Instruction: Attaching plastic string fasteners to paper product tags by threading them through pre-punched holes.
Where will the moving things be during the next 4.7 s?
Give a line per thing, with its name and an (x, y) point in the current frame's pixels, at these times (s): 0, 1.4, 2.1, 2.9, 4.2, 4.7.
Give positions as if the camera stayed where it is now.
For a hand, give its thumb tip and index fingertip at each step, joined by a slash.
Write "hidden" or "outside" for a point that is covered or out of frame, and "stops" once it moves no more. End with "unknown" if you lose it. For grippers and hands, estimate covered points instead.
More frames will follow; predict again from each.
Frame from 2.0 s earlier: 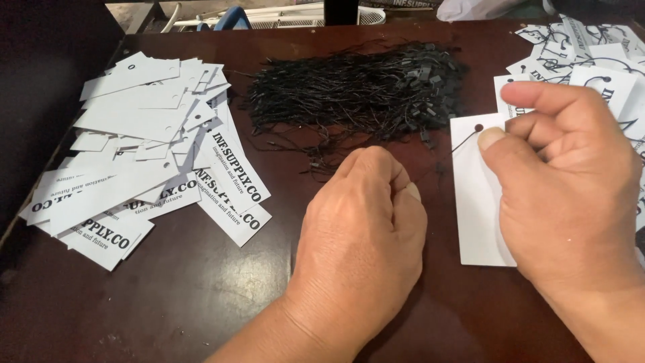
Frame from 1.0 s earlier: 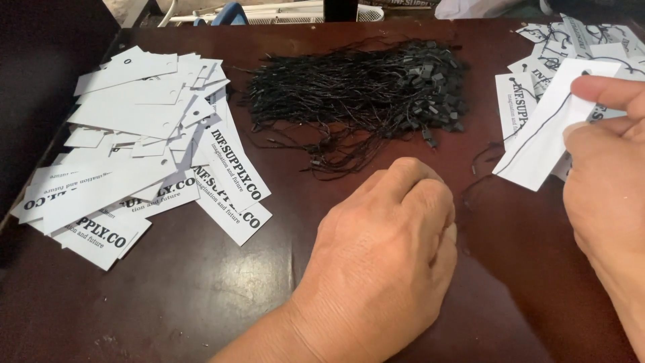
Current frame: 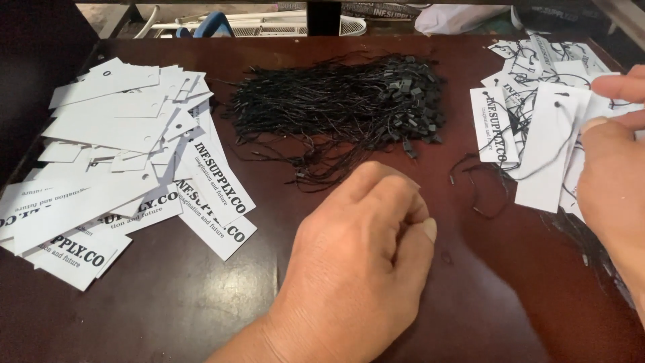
left hand: (423, 222)/(413, 232) (367, 189)/(363, 200) (366, 192)/(362, 204) (380, 195)/(370, 205) (384, 196)/(379, 164) (388, 167)/(399, 137)
right hand: (612, 140)/(595, 89) (409, 177)/(405, 143) (411, 169)/(417, 166) (427, 151)/(436, 169) (432, 153)/(429, 149) (433, 155)/(432, 147)

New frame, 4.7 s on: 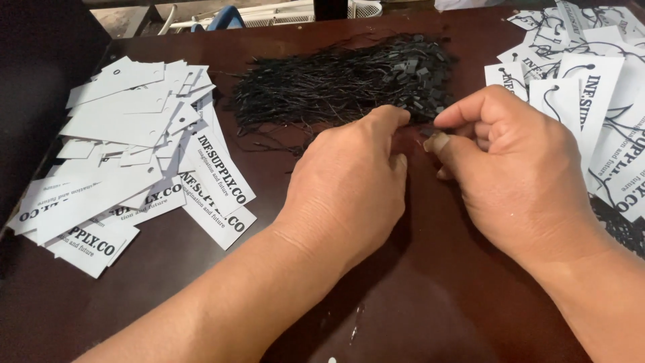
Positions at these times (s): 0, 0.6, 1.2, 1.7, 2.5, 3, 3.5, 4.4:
black string fastener: (425, 132) (420, 130) (432, 122) (427, 110) (423, 152) (426, 161) (447, 129) (478, 99)
left hand: (390, 157)/(403, 124) (397, 147)/(396, 140) (395, 129)/(398, 138) (377, 107)/(378, 117) (413, 134)/(431, 108) (408, 115)/(407, 132) (393, 114)/(391, 119) (361, 103)/(367, 98)
right hand: (439, 142)/(438, 134) (432, 145)/(429, 137) (459, 129)/(459, 122) (476, 129)/(462, 121) (430, 158)/(428, 166) (413, 172)/(418, 175) (473, 122)/(475, 155) (517, 102)/(502, 118)

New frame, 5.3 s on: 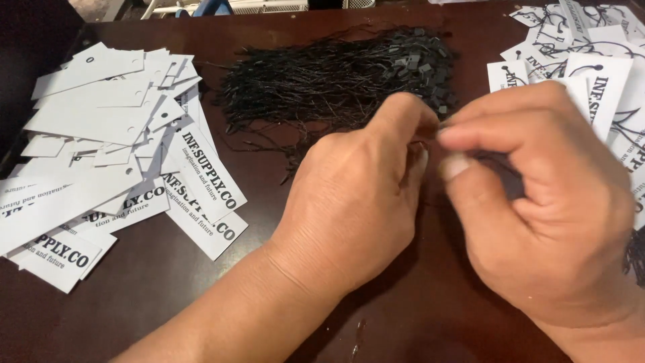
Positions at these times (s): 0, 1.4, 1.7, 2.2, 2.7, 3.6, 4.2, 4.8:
white paper tag: (85, 115) (85, 115) (89, 118) (95, 121) (96, 113) (32, 87) (130, 60) (270, 157)
black string fastener: (435, 135) (413, 169) (402, 171) (403, 173) (402, 173) (406, 175) stops
left hand: (417, 158)/(423, 131) (301, 68)/(301, 54) (171, 98)/(176, 85) (122, 120)/(96, 130) (111, 115)/(97, 153) outside (145, 114)/(125, 74) (260, 143)/(238, 144)
right hand: (459, 141)/(452, 136) (427, 163)/(429, 174) (427, 159)/(427, 174) (424, 158)/(428, 169) (426, 157)/(430, 172) (431, 157)/(434, 167) (430, 154)/(434, 163) (445, 137)/(445, 150)

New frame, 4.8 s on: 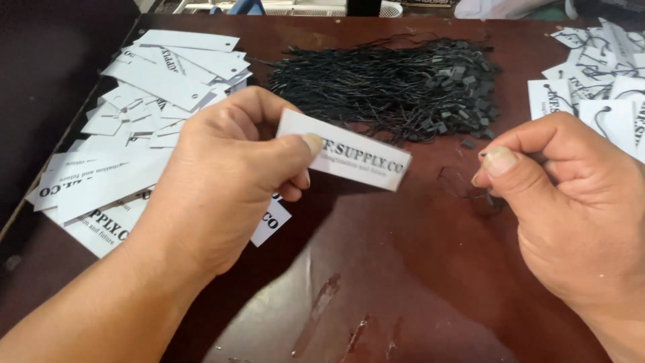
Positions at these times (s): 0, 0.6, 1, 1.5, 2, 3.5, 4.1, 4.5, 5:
white paper tag: (343, 151) (547, 146) (611, 174) (559, 215) (544, 240) (552, 257) (558, 203) (573, 174) (576, 172)
black string fastener: (450, 182) (539, 129) outside (612, 140) (595, 146) hidden (576, 128) (588, 122) (581, 132)
left hand: (316, 139)/(298, 138) (525, 99)/(506, 87) (608, 112)/(597, 112) (603, 160)/(592, 155) (535, 160)/(541, 171) (561, 163)/(558, 172) (453, 56)/(445, 76) (479, 79)/(459, 100) (510, 162)/(494, 189)
right hand: (493, 149)/(491, 161) (513, 141)/(517, 161) (589, 135)/(585, 154) (588, 154)/(581, 161) (558, 165)/(544, 171) (545, 216)/(539, 205) (560, 171)/(604, 115) (565, 175)/(588, 129) (571, 171)/(598, 127)

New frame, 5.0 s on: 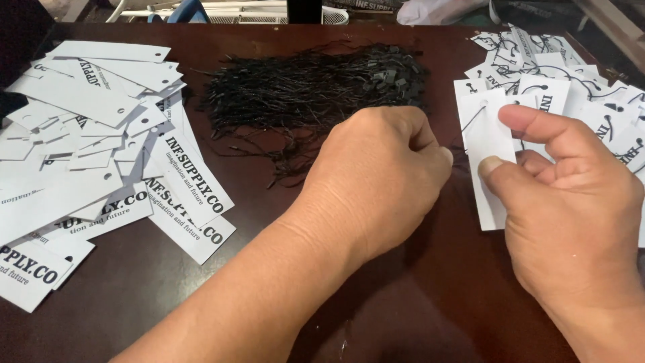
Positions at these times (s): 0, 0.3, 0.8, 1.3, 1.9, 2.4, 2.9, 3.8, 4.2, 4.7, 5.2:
white paper tag: (490, 159) (492, 149) (555, 110) (586, 86) (537, 122) (519, 115) stops
black string fastener: (468, 125) (473, 122) (528, 111) (537, 107) (501, 117) (494, 93) stops
left hand: (433, 155)/(421, 181) (455, 159)/(431, 177) (473, 191)/(471, 214) (491, 207)/(498, 213) (433, 165)/(451, 174) (304, 55)/(324, 50) (301, 60)/(320, 56) (308, 69)/(325, 64) (311, 71)/(326, 65) (314, 73)/(333, 71) (321, 80)/(340, 82)
right hand: (491, 159)/(508, 118) (489, 155)/(499, 132) (535, 151)/(571, 99) (561, 122)/(599, 80) (512, 154)/(536, 121) (549, 131)/(518, 117) (468, 179)/(454, 162) (525, 152)/(500, 136) (535, 132)/(523, 111) (438, 148)/(427, 140) (414, 165)/(401, 145)

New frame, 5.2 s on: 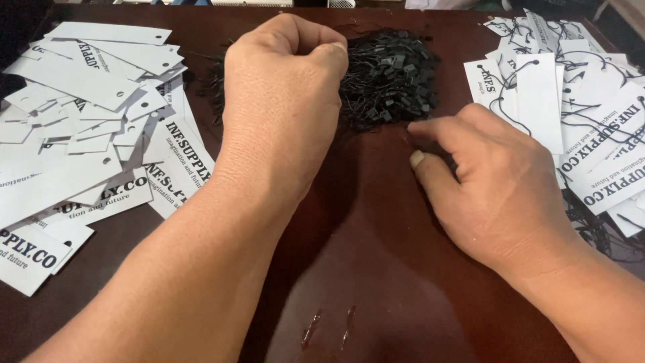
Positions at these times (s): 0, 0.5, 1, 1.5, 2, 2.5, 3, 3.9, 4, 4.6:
black string fastener: hidden (412, 138) (425, 138) (441, 137) (445, 131) (424, 125) (431, 121) (451, 82) (449, 81) (416, 90)
left hand: (328, 62)/(349, 63) (328, 65)/(351, 67) (392, 105)/(409, 108) (414, 165)/(418, 165) (399, 139)/(395, 152) (408, 132)/(438, 117) (411, 135)/(435, 101) (357, 75)/(368, 87) (351, 75)/(365, 81) (386, 86)/(389, 94)
right hand: (423, 154)/(410, 133) (429, 150)/(416, 141) (435, 144)/(442, 158) (446, 134)/(456, 141) (483, 135)/(463, 126) (430, 159)/(419, 139) (440, 133)/(441, 146) (522, 110)/(493, 118) (526, 112)/(498, 117) (544, 100)/(508, 95)

